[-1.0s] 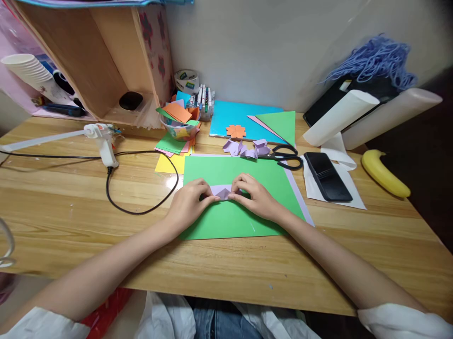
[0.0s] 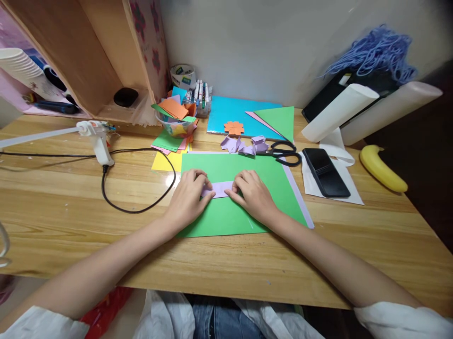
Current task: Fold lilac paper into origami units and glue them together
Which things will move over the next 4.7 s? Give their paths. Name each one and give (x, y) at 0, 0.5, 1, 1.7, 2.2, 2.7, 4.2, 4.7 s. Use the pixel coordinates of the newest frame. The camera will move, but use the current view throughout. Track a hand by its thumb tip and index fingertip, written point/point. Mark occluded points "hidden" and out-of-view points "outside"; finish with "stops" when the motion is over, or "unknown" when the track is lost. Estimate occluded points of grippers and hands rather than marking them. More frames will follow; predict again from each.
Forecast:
folded lilac paper: (220, 189) (222, 188) (223, 190) (223, 188) (222, 194) (223, 203) (225, 214) (223, 209)
left hand: (214, 192)/(213, 188) (218, 195)/(224, 185) (213, 193)/(226, 186) (221, 199)/(227, 187) (219, 188)/(220, 197) (224, 196)/(227, 198) (226, 207)/(225, 211) (225, 205)/(222, 205)
right hand: (227, 190)/(235, 193) (227, 200)/(218, 198) (236, 194)/(236, 202) (233, 194)/(229, 193) (234, 190)/(225, 186) (232, 195)/(227, 194) (225, 202)/(228, 203) (225, 201)/(227, 199)

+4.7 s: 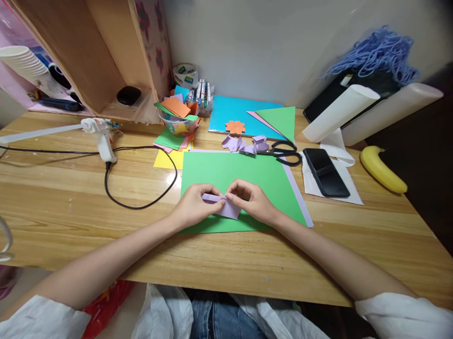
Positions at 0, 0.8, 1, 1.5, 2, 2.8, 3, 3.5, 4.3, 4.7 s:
left hand: (226, 202)/(223, 203) (227, 195)/(225, 199) (223, 190)/(225, 196) (220, 193)/(227, 192) (224, 193)/(217, 207) (225, 189)/(225, 197) (226, 193)/(221, 205) (230, 198)/(224, 201) (227, 197)/(222, 202) (227, 199)/(221, 203)
right hand: (226, 198)/(228, 197) (227, 200)/(230, 197) (228, 195)/(233, 194) (232, 189)/(235, 190) (226, 194)/(227, 195) (227, 192)/(230, 193) (225, 194)/(228, 195) (226, 191)/(230, 195) (226, 194)/(231, 198) (225, 199)/(230, 201)

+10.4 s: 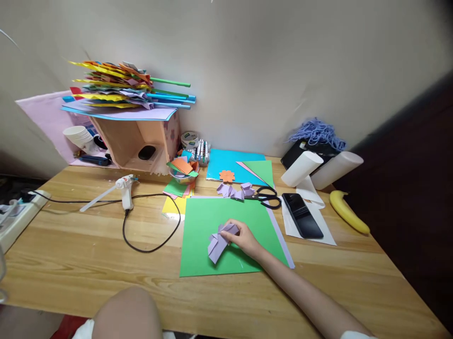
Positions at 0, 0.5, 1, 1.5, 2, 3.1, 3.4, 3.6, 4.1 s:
folded lilac paper: (222, 242) (221, 242) (219, 219) (214, 219) (217, 219) (218, 220) (216, 228) (211, 224) (210, 224)
right hand: (221, 232)/(224, 233) (221, 233)/(224, 234) (220, 211)/(221, 215) (217, 210)/(218, 213) (217, 211)/(215, 208) (216, 215)/(215, 213) stops

